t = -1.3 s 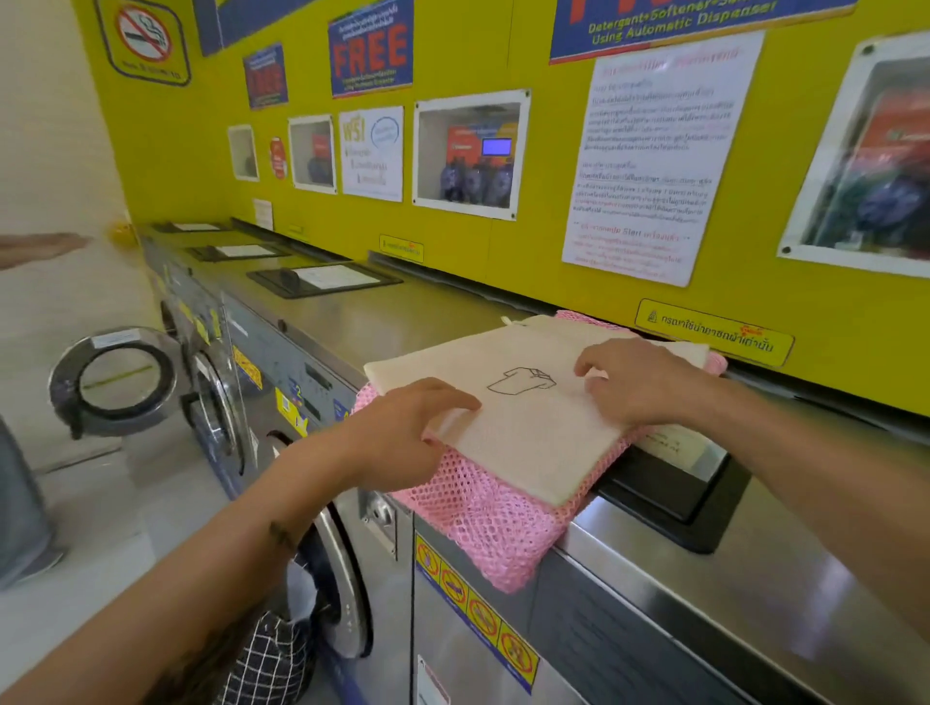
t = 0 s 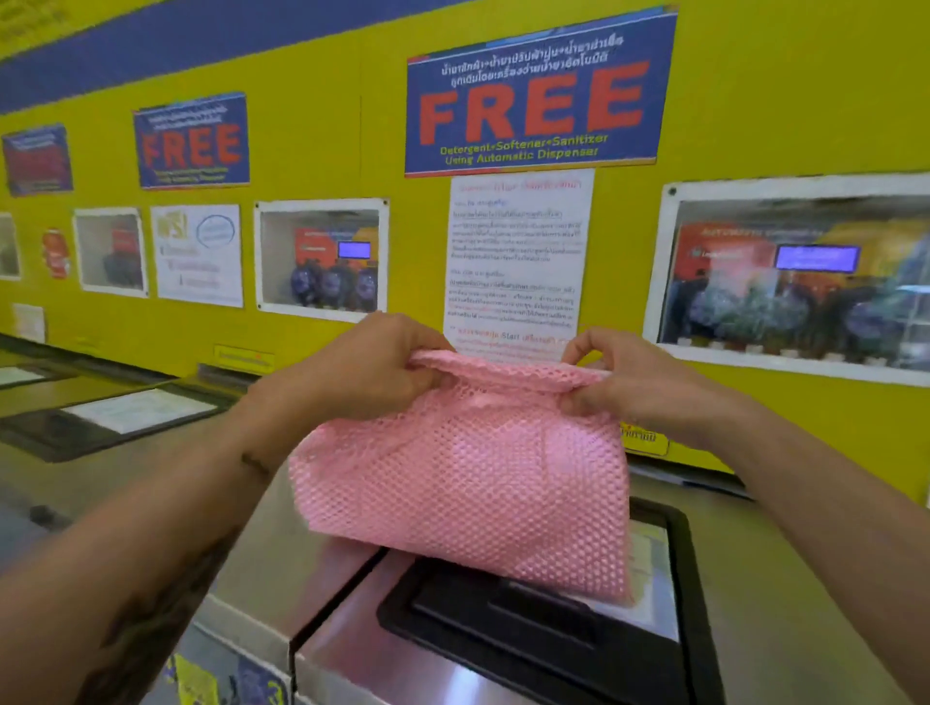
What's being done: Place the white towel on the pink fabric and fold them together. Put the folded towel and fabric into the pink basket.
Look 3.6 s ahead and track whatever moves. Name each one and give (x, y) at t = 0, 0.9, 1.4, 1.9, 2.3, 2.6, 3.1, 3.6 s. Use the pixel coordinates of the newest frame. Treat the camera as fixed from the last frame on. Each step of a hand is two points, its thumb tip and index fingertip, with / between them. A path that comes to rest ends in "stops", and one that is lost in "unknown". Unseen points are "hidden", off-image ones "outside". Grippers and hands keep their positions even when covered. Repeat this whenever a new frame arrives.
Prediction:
pink mesh fabric: (472, 472) (498, 500) (490, 495) (489, 497) (461, 508) (300, 555) outside hidden
white towel: hidden hidden (564, 553) (503, 564) (460, 591) (308, 684) outside hidden
left hand: (444, 376)/(458, 374) (471, 483)/(465, 434) (446, 468)/(461, 428) (434, 474)/(408, 439) (364, 494)/(389, 427) (151, 523)/(185, 435) unknown
right hand: (558, 409)/(561, 373) (561, 472)/(555, 475) (550, 468)/(546, 469) (543, 461)/(538, 423) (512, 481)/(466, 437) (405, 487)/(343, 449) outside unknown

